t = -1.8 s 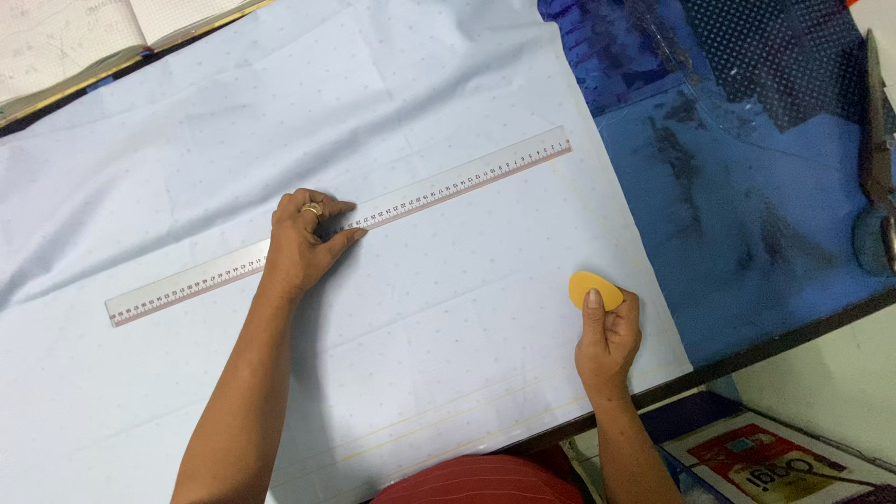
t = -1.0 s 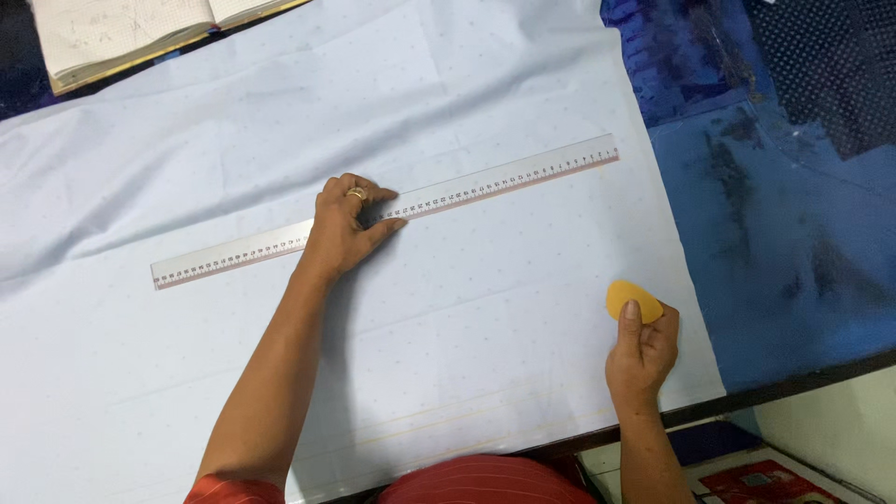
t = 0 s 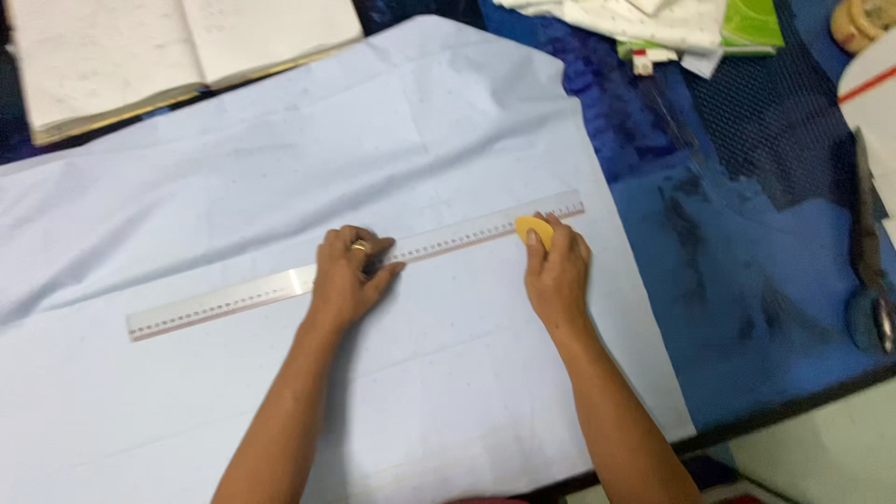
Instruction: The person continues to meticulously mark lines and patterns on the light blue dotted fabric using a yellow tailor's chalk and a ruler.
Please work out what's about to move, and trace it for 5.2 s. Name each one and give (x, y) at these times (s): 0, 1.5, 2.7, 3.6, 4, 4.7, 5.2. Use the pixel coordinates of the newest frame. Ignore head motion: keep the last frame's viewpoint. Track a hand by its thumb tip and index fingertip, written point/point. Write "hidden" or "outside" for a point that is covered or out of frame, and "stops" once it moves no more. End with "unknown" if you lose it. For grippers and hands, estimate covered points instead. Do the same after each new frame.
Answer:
clear plastic ruler: (358, 265) (372, 254) (387, 263) (370, 259) stops
yellow tailor's chalk: (533, 231) (541, 214) (563, 221) (438, 258) (435, 265) (431, 264) (447, 321)
left hand: (399, 273)/(392, 249) (402, 263)/(394, 273) (416, 265)/(402, 262) (420, 266)/(407, 242) stops
right hand: (534, 238)/(544, 231) (544, 224)/(562, 221) (567, 224)/(575, 246) (440, 269)/(452, 288) (436, 273)/(447, 287) (435, 274)/(445, 291) (448, 332)/(460, 349)

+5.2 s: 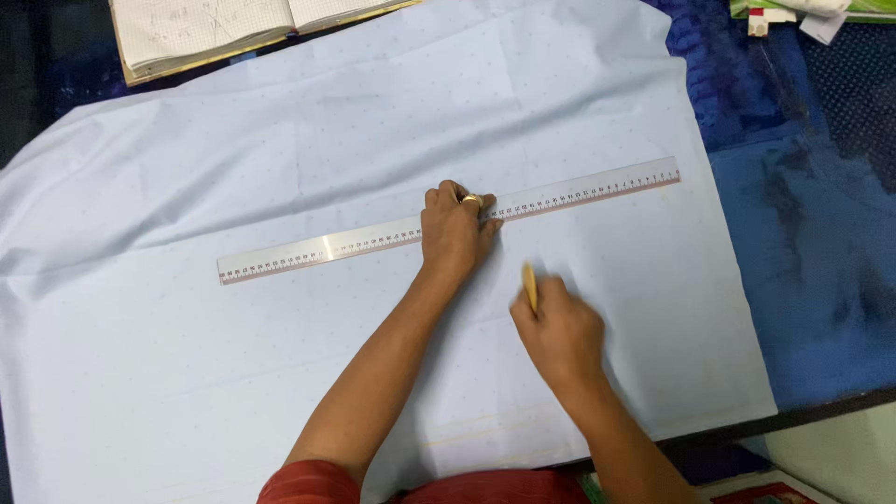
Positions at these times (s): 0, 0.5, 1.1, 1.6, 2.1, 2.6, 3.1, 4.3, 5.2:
clear plastic ruler: (452, 220) (440, 224) (471, 221) (470, 223) (482, 218) (478, 221) (473, 221) (484, 222) (499, 312)
yellow tailor's chalk: (531, 286) (579, 320) (654, 202) (657, 203) (653, 203) (653, 204) (660, 203) (667, 220) (670, 294)
left hand: (493, 230)/(487, 208) (492, 232)/(490, 208) (511, 229)/(506, 207) (511, 231)/(505, 211) (485, 239)/(480, 208) (495, 238)/(492, 213) (495, 234)/(493, 211) (498, 237)/(503, 210) (522, 320)/(521, 296)
right hand: (530, 297)/(543, 315) (577, 332)/(587, 358) (652, 213)/(662, 211) (653, 212)/(658, 219) (648, 213)/(665, 225) (648, 212)/(662, 219) (652, 208)/(661, 220) (662, 233)/(679, 235) (665, 304)/(678, 297)

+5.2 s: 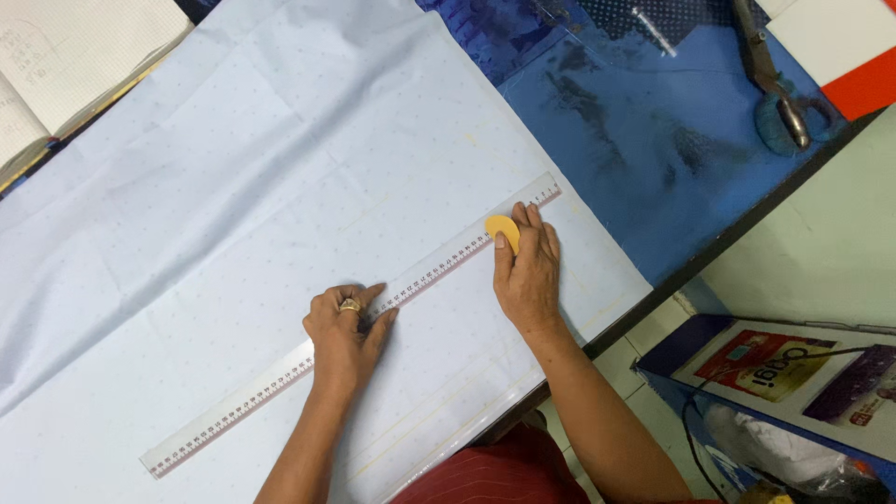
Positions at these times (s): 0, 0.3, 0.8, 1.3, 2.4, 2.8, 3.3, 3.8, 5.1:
clear plastic ruler: (357, 322) (362, 322) (376, 312) (375, 308) (408, 385) (422, 368) (421, 375) (413, 371) (434, 369)
yellow tailor's chalk: (501, 232) (501, 232) (476, 262) (411, 314) (523, 447) (533, 446) (526, 427) (531, 376) (555, 452)
left hand: (390, 317)/(381, 295) (393, 318)/(384, 298) (393, 321)/(384, 297) (392, 319)/(382, 294) (362, 341)/(294, 301) (373, 322)/(347, 274) (391, 335)/(344, 270) (387, 336)/(340, 273) (392, 334)/(347, 269)
right hand: (499, 244)/(511, 231) (498, 244)/(511, 228) (473, 277)/(484, 279) (413, 324)/(424, 330) (521, 461)/(527, 451) (530, 455)/(535, 452) (524, 438)/(524, 429) (534, 387)/(540, 390) (555, 464)/(563, 475)

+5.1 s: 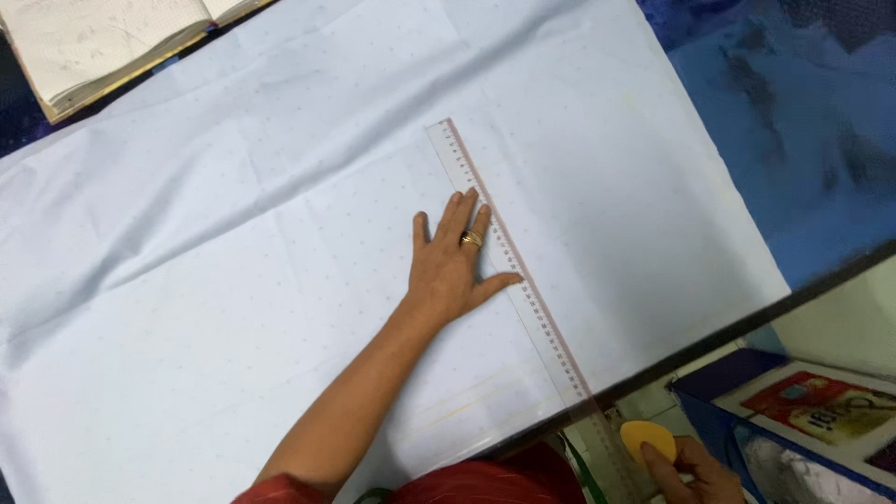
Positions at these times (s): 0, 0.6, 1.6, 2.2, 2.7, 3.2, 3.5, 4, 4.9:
clear plastic ruler: (543, 332) (668, 259) (578, 286) (527, 332) (546, 352) (537, 349) (536, 346) (539, 348) (565, 373)
yellow tailor's chalk: (648, 441) (745, 400) (708, 382) (659, 351) (602, 316) (579, 303) (580, 300) (581, 303) (589, 304)
left hand: (519, 286)/(483, 212) (666, 216)/(646, 142) (193, 372)/(134, 358) (490, 253)/(460, 186) (502, 264)/(487, 234) (497, 274)/(484, 233) (496, 275)/(484, 233) (497, 275)/(484, 234) (512, 283)/(491, 223)
right hand: (648, 453)/(653, 465) (749, 408)/(745, 407) (707, 385)/(676, 390) unknown

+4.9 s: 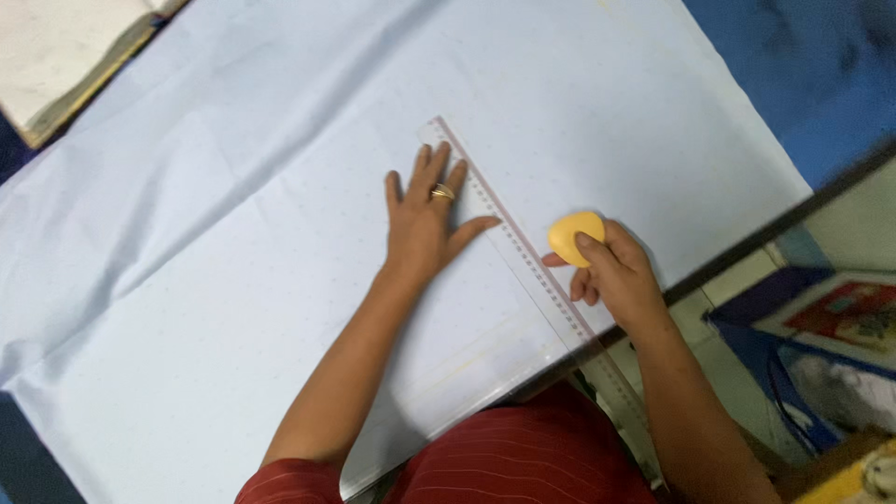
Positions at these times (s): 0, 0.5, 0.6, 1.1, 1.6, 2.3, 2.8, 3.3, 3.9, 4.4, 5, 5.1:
clear plastic ruler: (560, 311) (565, 313) (566, 313) (567, 316) (568, 316) (566, 315) (560, 306) (537, 277) (533, 272) (531, 269) (535, 276) (534, 276)

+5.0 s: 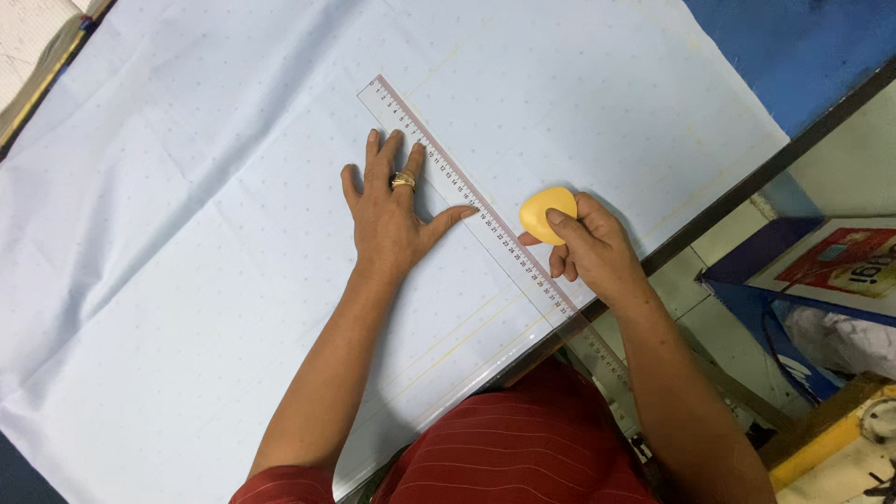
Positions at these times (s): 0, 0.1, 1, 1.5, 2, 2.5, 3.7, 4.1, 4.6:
clear plastic ruler: (510, 256) (509, 256) (488, 238) (478, 238) (487, 253) (465, 233) (277, 210) (246, 369) (261, 438)
yellow tailor's chalk: (549, 214) (548, 214) (380, 52) (382, 64) (556, 86) (639, 278) (447, 236) (358, 269) (261, 309)
left hand: (473, 215)/(420, 153) (474, 216)/(419, 154) (441, 175)/(383, 119) (434, 187)/(358, 109) (433, 187)/(353, 123) (344, 202)/(276, 171) (280, 258)/(267, 264) (280, 396)/(242, 403) (302, 457)/(271, 472)
right hand: (548, 216)/(548, 225) (548, 215)/(548, 225) (385, 57)/(374, 51) (390, 63)/(381, 65) (564, 103)/(575, 98) (597, 294)/(607, 310) (449, 247)/(456, 239) (362, 279)/(372, 266) (264, 311)/(280, 301)

